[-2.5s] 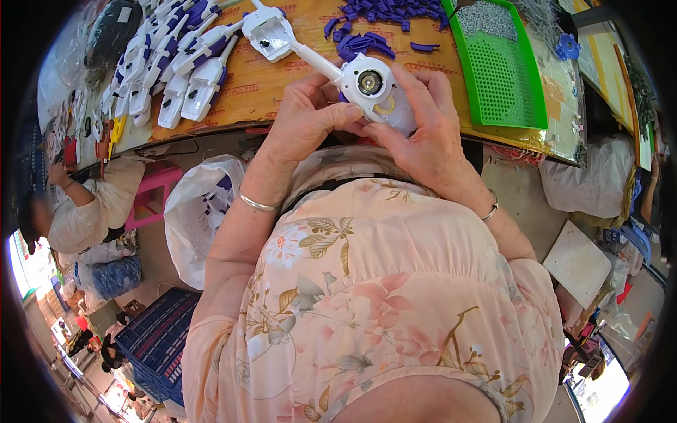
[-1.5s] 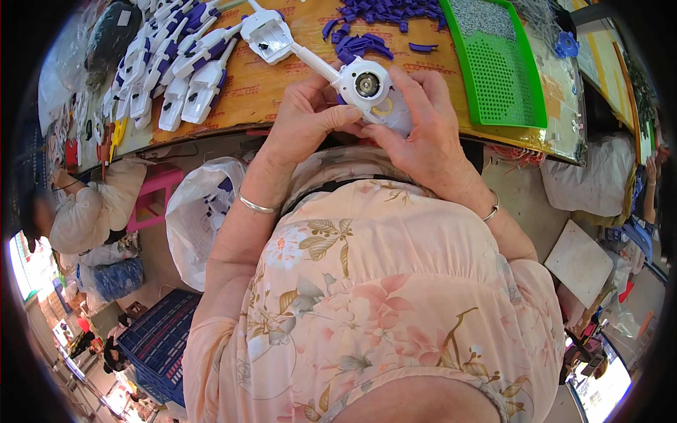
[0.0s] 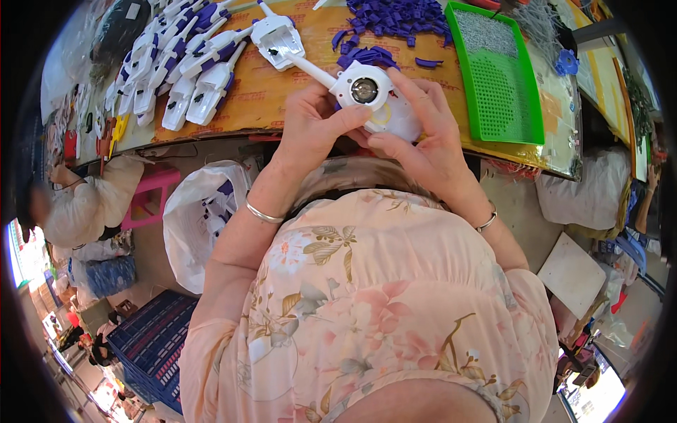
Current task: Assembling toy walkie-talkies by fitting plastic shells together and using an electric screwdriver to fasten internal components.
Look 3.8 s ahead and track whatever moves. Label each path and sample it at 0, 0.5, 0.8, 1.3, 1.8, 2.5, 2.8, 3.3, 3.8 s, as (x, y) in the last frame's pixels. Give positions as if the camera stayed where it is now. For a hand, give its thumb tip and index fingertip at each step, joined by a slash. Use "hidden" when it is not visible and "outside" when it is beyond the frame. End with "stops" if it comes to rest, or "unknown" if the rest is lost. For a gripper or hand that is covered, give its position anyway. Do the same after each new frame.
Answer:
white toy walkie-talkie with purple buttons: (373, 99) (367, 94) (361, 76) (380, 102) (386, 109) (384, 95) (390, 96) (381, 114) (376, 130)
left hand: (363, 108)/(364, 93) (354, 97)/(353, 84) (348, 77)/(348, 67) (378, 113)/(380, 78) (376, 131)/(374, 92) (361, 126)/(359, 94) (390, 55)/(394, 45) (376, 49)/(379, 56) (379, 68)/(380, 74)
right hand: (378, 139)/(395, 77) (403, 117)/(395, 115) (397, 92)/(390, 101) (405, 100)/(416, 56) (410, 93)/(410, 85) (405, 98)/(409, 95) (401, 112)/(410, 86) (507, 48)/(504, 41) outside

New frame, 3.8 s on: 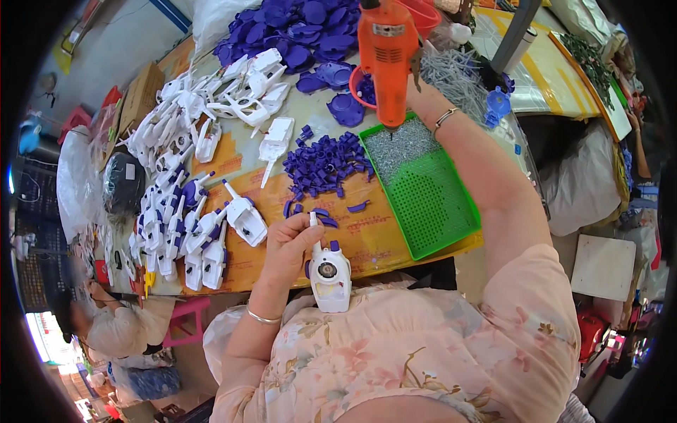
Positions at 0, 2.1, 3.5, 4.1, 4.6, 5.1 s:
white toy walkie-talkie with purple buttons: (330, 278) (338, 298) (325, 267) (305, 227) (272, 240) (282, 237)
small purple antenna cap: hidden (337, 225) (293, 191) (266, 168) (216, 211) (226, 205)
purple plastic faceplate: (346, 109) (346, 109) (346, 109) (346, 109) (346, 109) (315, 100)
left hand: (320, 228)/(323, 232) (344, 252)/(345, 252) (283, 212)/(291, 200) (311, 256)/(309, 238) (264, 245)/(266, 226) (256, 229)/(269, 214)
right hand: (373, 76)/(373, 73) (343, 222)/(333, 218) (339, 263)/(333, 254) (318, 252)/(314, 242) (302, 149)/(308, 143) (326, 95)/(323, 82)

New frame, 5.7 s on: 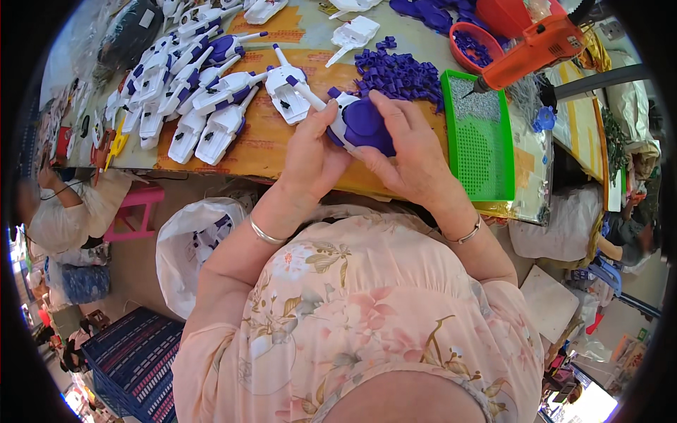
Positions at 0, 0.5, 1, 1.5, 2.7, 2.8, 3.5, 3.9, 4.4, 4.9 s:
white toy walkie-talkie with purple buttons: (358, 125) (362, 129) (358, 131) (362, 137) (156, 75) (154, 69) hidden hidden hidden hidden
small purple antenna cap: (292, 81) (302, 87) (263, 119) (298, 111) hidden hidden hidden hidden hidden hidden
purple plastic faceplate: (368, 125) (369, 131) (358, 143) (368, 149) hidden hidden hidden hidden hidden hidden
white back shell with battery compartment: hidden hidden hidden hidden hidden hidden (340, 5) (330, 4) outside (387, 106)
white front shell with speaker: hidden hidden hidden hidden hidden hidden hidden outside (350, 9) (346, 44)
left hand: (326, 100)/(348, 89) (343, 111)/(359, 98) (357, 160)/(353, 106) (376, 162)/(372, 104) (168, 79)/(158, 64) (167, 87)/(166, 63) (352, 45)/(344, 25) outside/(330, 0) outside (376, 124)/(373, 118)
right hand: (362, 150)/(380, 96) (365, 157)/(381, 107) (374, 162)/(385, 128) (373, 162)/(382, 120) (394, 165)/(397, 148) (393, 169)/(398, 153) (386, 177)/(389, 165) (385, 176)/(389, 166) (386, 171)/(390, 164) (424, 132)/(415, 114)

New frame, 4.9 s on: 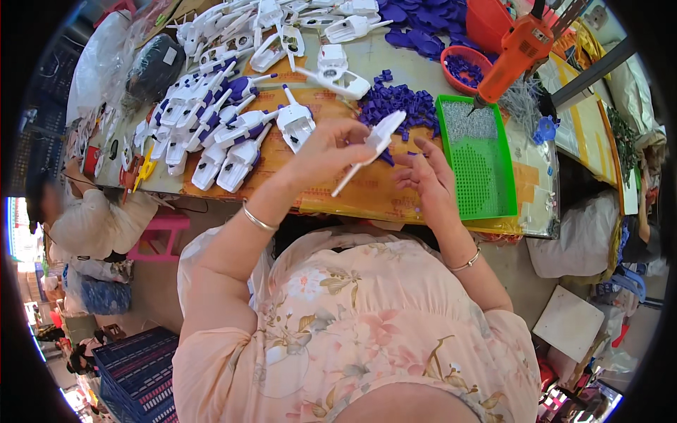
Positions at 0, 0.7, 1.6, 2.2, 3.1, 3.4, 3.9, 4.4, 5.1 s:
white back shell with battery compartment: (382, 134) (378, 156) (384, 155) (441, 140) (301, 156) (300, 158) (305, 163) (323, 162) (314, 166)
white front shell with speaker: (341, 81) (344, 93) (333, 60) (363, 181) (354, 183) stops
small wired circuit board: hidden (353, 117) (372, 141) (388, 163) hidden hidden (353, 153) (376, 155) (378, 166)
left hand: (373, 152)/(372, 147) (336, 108)/(344, 96) (323, 29)/(333, 26) (342, 181)/(336, 154) (301, 171)/(308, 147) (300, 171)/(306, 148) (304, 174)/(310, 151) (325, 175)/(330, 151) (312, 177)/(317, 147)
right hand: (419, 155)/(413, 141) (390, 159)/(387, 146) (398, 165)/(395, 152) (472, 134)/(456, 108) (377, 157)/(378, 145) (361, 145)/(348, 131) (358, 150)/(336, 140) (382, 168)/(384, 162) (378, 182)/(383, 181)

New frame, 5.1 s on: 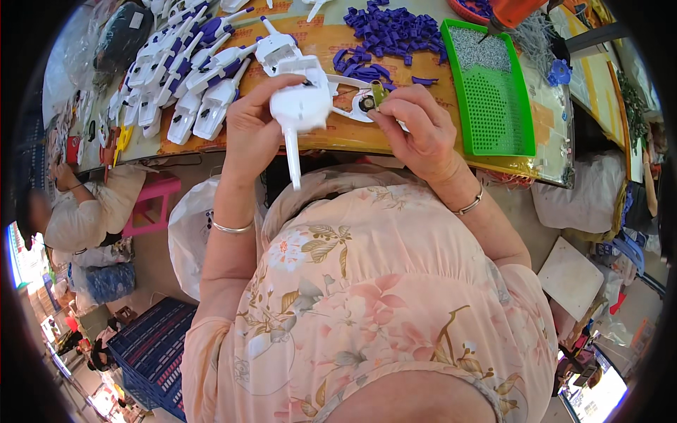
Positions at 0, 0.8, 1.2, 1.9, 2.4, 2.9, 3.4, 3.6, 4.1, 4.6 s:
white back shell with battery compartment: (301, 97) (316, 76) (305, 83) (349, 101) (369, 115) (365, 119) (365, 122) (363, 122) (364, 123) (361, 129)
small wired circuit board: (378, 94) (373, 89) (367, 86) (378, 77) (369, 90) (365, 94) (365, 96) (365, 97) (363, 96) (360, 98)
left hand: (300, 110)/(304, 75) (305, 56)/(322, 51) (285, 62)/(307, 51) (341, 92)/(360, 73) (358, 103)/(374, 79) (353, 102)/(373, 88) (357, 107)/(374, 95) (358, 105)/(377, 98) (348, 105)/(370, 92) (358, 109)/(375, 96)
right hand: (380, 111)/(386, 109) (383, 71)/(372, 70) (381, 83)/(377, 71) (386, 63)/(386, 65) (381, 81)/(385, 75) (380, 91)/(381, 75) (382, 93)/(388, 86) (382, 95)/(389, 89) (381, 92)/(389, 88) (376, 99)/(382, 93)

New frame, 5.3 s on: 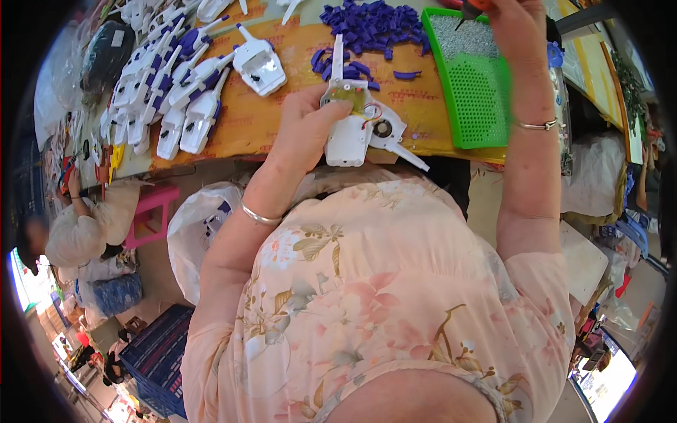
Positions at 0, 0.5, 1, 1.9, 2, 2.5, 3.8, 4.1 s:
white back shell with battery compartment: (347, 124) (342, 118) (354, 121) (361, 120) (361, 121) (361, 119) (367, 119) (367, 120)
small wired circuit board: (346, 97) (339, 92) (350, 94) (359, 95) (359, 95) (359, 93) (366, 93) (366, 94)
orange electric screwdriver: (478, 5) (529, 32) (533, 36) (527, 38) (526, 39) (530, 39) (452, 36) (448, 39)
left hand: (347, 103)/(359, 94) (346, 97)/(354, 86) (352, 101)/(360, 89) (362, 101)/(368, 89) (361, 101)/(368, 89) (361, 99)/(368, 89) (367, 101)/(376, 92) (367, 102)/(377, 92)
right hand: outside (594, 67)/(554, 2) (530, 8)/(525, 6) (512, 7)/(514, 20) (511, 8)/(514, 24) (513, 6)/(519, 20) (411, 19)/(422, 19) (410, 18)/(421, 21)

